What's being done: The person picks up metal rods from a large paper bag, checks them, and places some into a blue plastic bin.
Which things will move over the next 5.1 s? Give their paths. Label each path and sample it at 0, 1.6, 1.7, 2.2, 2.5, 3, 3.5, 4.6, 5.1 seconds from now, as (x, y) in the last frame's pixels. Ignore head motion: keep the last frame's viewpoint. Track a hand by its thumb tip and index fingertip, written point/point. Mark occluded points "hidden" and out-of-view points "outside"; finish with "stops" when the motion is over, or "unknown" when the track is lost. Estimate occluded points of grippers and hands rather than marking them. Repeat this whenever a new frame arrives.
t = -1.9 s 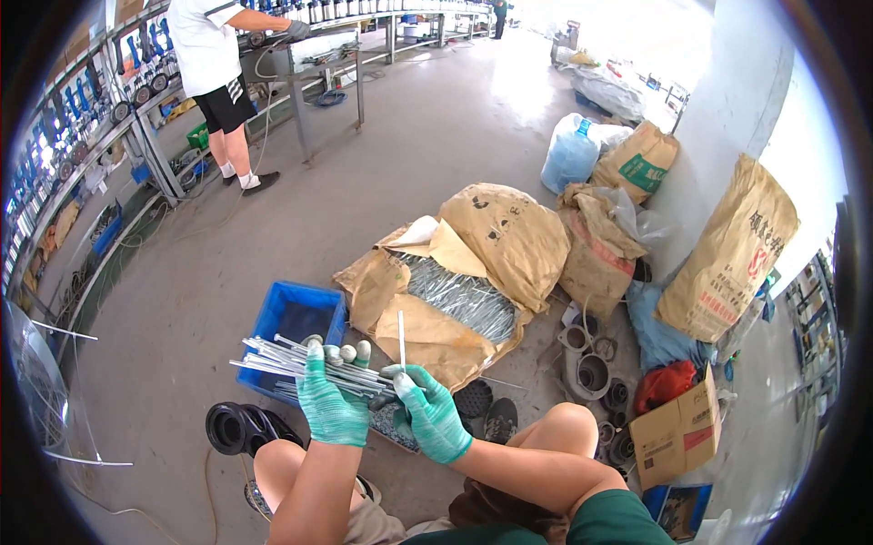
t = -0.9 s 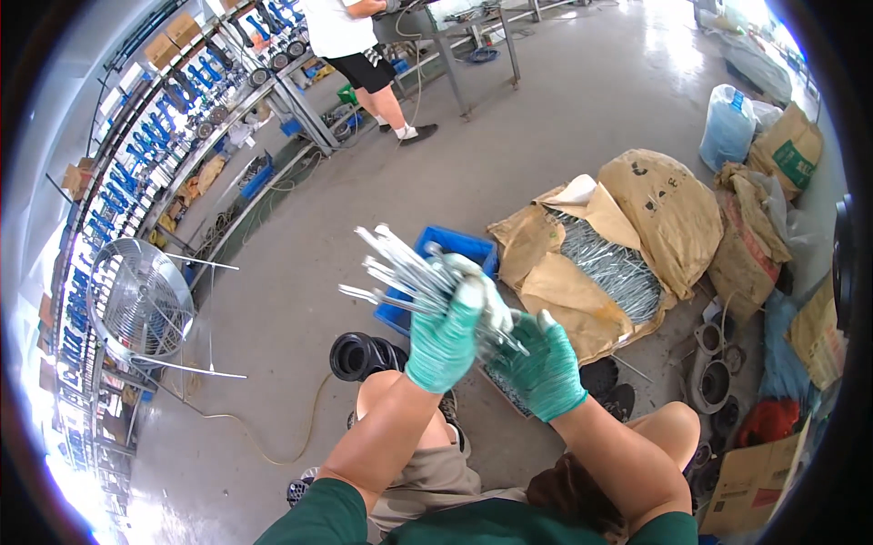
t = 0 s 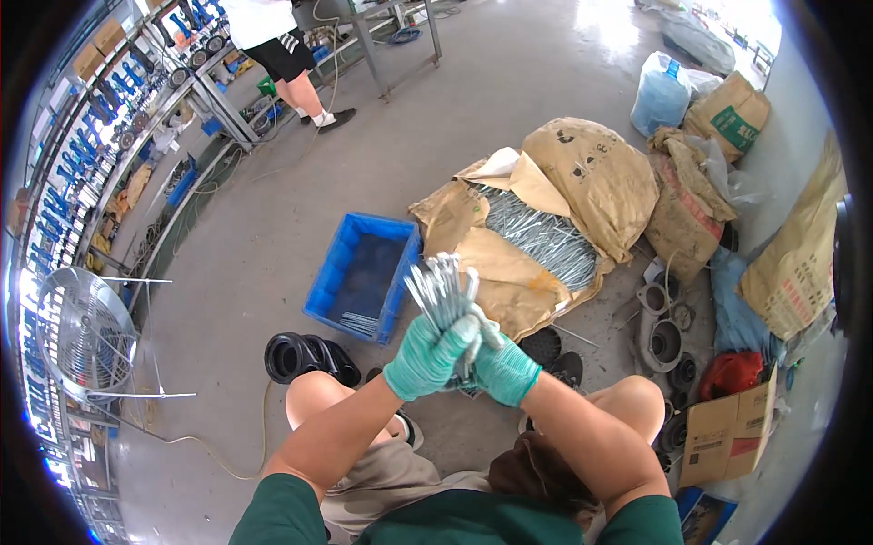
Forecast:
bundle of long metal rods: (447, 311) (470, 338) (474, 333) (485, 332) (509, 321) (471, 336) (480, 327) (443, 333) (408, 312)
left hand: (468, 322)/(477, 318) (466, 354)/(485, 370) (468, 352)/(485, 368) (472, 353)/(486, 371) (478, 361)/(489, 376) (472, 341)/(489, 353) (479, 357)/(491, 360) (450, 320)/(469, 316) (415, 290)/(424, 291)
right hand: (464, 320)/(450, 324) (485, 304)/(473, 293) (493, 295)/(481, 286) (503, 281)/(473, 279) (572, 232)/(547, 246) (536, 256)/(531, 274) (505, 274)/(508, 290) (454, 396)/(445, 381) (452, 389)/(440, 326)

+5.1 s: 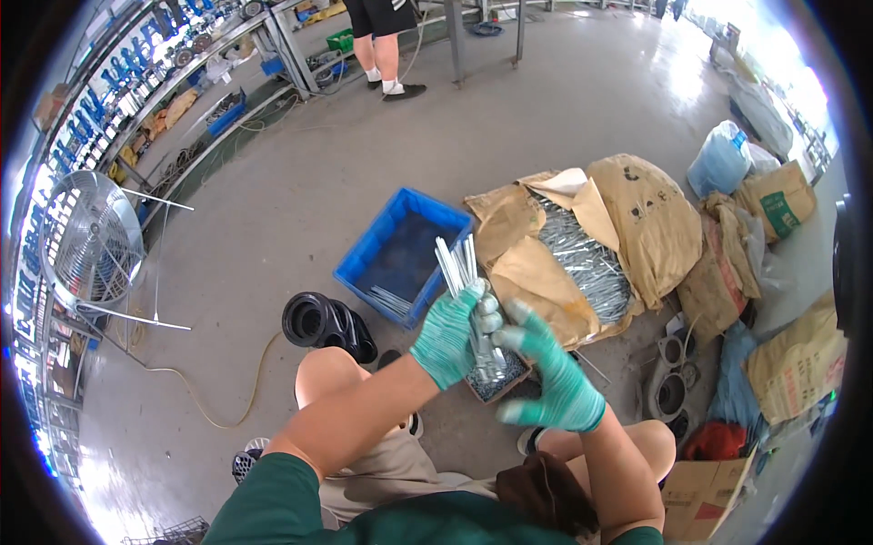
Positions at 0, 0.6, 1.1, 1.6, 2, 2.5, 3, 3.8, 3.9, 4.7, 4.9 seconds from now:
bundle of long metal rods: (473, 307) (570, 339) (561, 343) (477, 265) (416, 260) (409, 262) (434, 271) (449, 317) (456, 320) (461, 324) (463, 332)
handful of small metal washers: hidden hidden hidden hidden hidden hidden (504, 364) (553, 331) (558, 335) (564, 338) (566, 337)
left hand: (487, 287)/(495, 290) (483, 300)/(539, 325) (520, 342)/(541, 358) (481, 298)/(487, 304) (427, 269)/(437, 281) (422, 273)/(428, 280) (445, 291)/(454, 302) (457, 351)/(456, 349) (462, 355)/(458, 350) (458, 358)/(456, 351) (459, 363)/(452, 355)
right hand: (508, 395)/(516, 330) (578, 303)/(570, 323) (587, 284)/(561, 290) (524, 279)/(496, 285) (481, 376)/(480, 357) (488, 360)/(486, 360) (495, 345)/(491, 355) (566, 298)/(546, 299) (568, 302)/(548, 304) (573, 304)/(552, 306) (575, 300)/(554, 304)

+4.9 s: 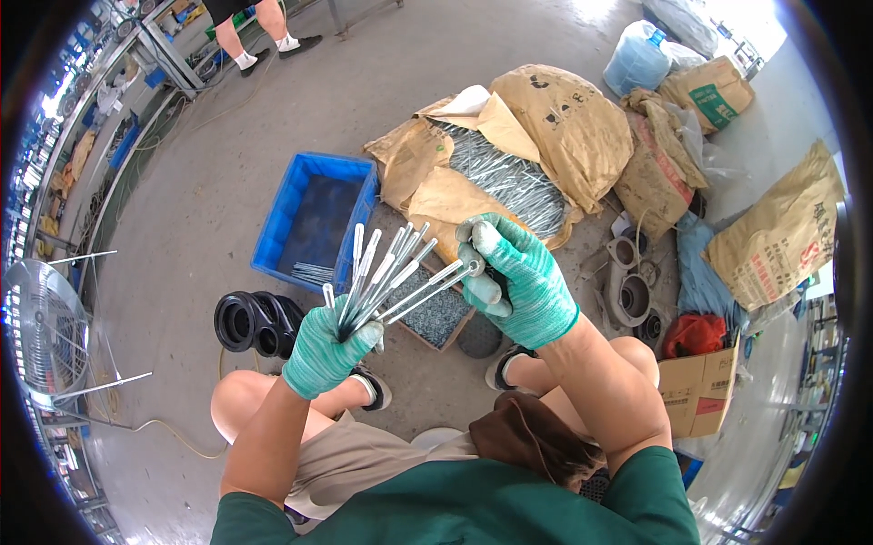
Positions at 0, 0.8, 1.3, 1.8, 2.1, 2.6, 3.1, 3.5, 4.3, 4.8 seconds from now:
bundle of long metal rods: (377, 292) (402, 309) (407, 301) (400, 296) (401, 300) (398, 303) (405, 313) (398, 308) (405, 310) (407, 311)
left hand: (381, 328)/(373, 320) (387, 334)/(379, 322) (408, 337)/(410, 338) (404, 336)/(409, 335) (406, 343)/(410, 341) (405, 347)/(410, 341) (409, 360)/(412, 356) (403, 356)/(411, 351) (406, 350)/(416, 358) (409, 356)/(408, 336)
right hand: (488, 227)/(464, 237) (476, 272)/(478, 267) (475, 243)/(471, 256) (490, 235)/(467, 251) (485, 242)/(458, 258) (482, 261)/(453, 271) (493, 291)/(465, 294) (485, 266)/(459, 271) (481, 231)/(461, 233) (475, 239)/(458, 243)

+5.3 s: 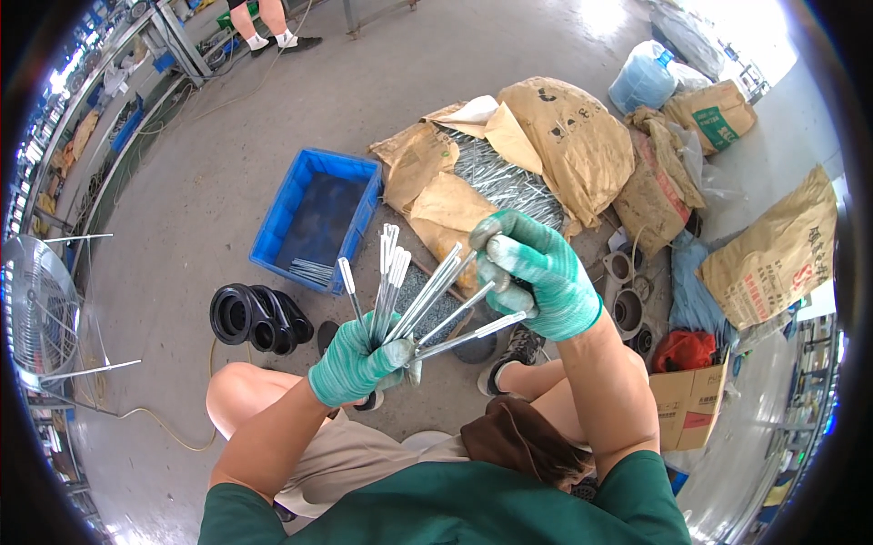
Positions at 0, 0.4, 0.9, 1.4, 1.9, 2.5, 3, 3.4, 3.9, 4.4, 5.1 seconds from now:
left hand: (410, 348)/(406, 347) (409, 342)/(401, 341) (401, 341)/(399, 343) (410, 356)/(406, 353) (411, 360)/(406, 355) (406, 337)/(412, 349) (406, 336)/(411, 327) stops
right hand: (504, 241)/(483, 241) (496, 253)/(473, 252) (507, 224)/(478, 232) (500, 243)/(481, 253) (486, 241)/(477, 258) (498, 245)/(479, 237) (498, 245)/(484, 243) (490, 246)/(479, 242) (482, 265)/(473, 258) (505, 248)/(482, 248) (488, 252)/(472, 252)

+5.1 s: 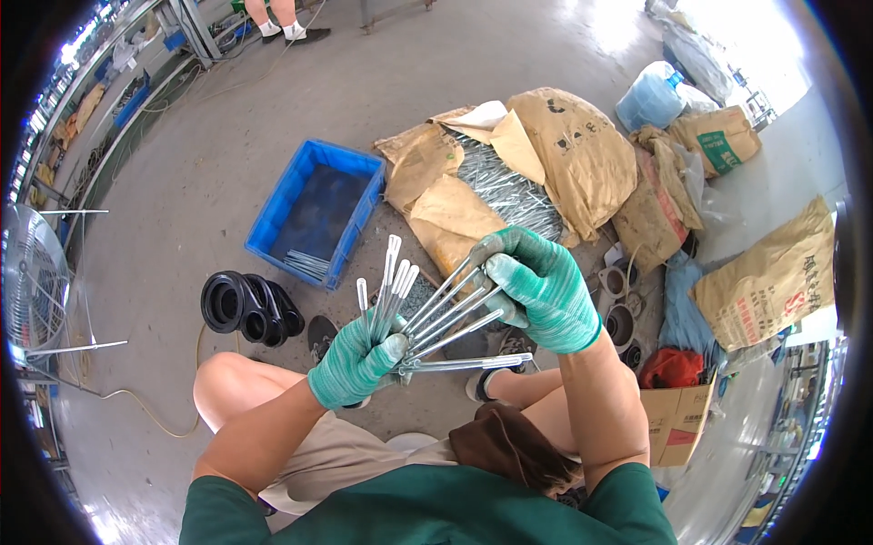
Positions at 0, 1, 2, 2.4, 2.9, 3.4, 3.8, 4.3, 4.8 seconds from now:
bundle of long metal rods: (416, 324) (417, 336) (420, 339) (418, 338) (424, 343) (427, 345) (429, 350) (431, 343) (430, 351)
handful of small metal washers: hidden (516, 305) (506, 279) (501, 266) (490, 288) (489, 292) (489, 294) (488, 297) (478, 301)
left hand: (400, 343)/(407, 331) (404, 356)/(403, 345) (406, 353)/(415, 355) (408, 346)/(423, 364) (415, 345)/(433, 361) (419, 347)/(440, 361) (420, 345)/(444, 359) (420, 353)/(441, 362) (413, 349)/(435, 363)
right hand: (496, 259)/(479, 257) (505, 277)/(484, 257) (511, 245)/(491, 229) (499, 224)/(469, 219) (474, 253)/(457, 242) (471, 262)/(454, 258) (464, 277)/(452, 284) (475, 265)/(453, 266) (461, 261)/(440, 258)

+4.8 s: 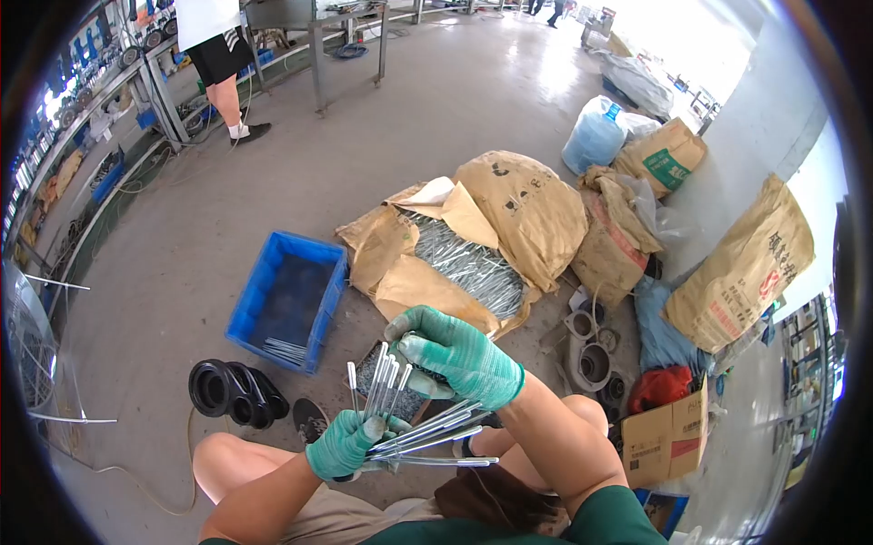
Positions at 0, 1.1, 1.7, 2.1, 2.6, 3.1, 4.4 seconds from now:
bundle of long metal rods: (400, 420) (411, 414) (415, 417) (417, 420) stops
handful of small metal washers: (428, 373) hidden hidden (450, 364) hidden hidden hidden
left hand: (383, 419)/(407, 430) (394, 418)/(415, 429) (396, 422)/(414, 427) (399, 429)/(419, 437) stops
right hand: (409, 342)/(393, 342) (423, 359)/(413, 348) (428, 359)/(415, 355) (439, 334)/(419, 338) (437, 344)/(412, 349) (428, 358)/(404, 362) (431, 368)/(405, 365)

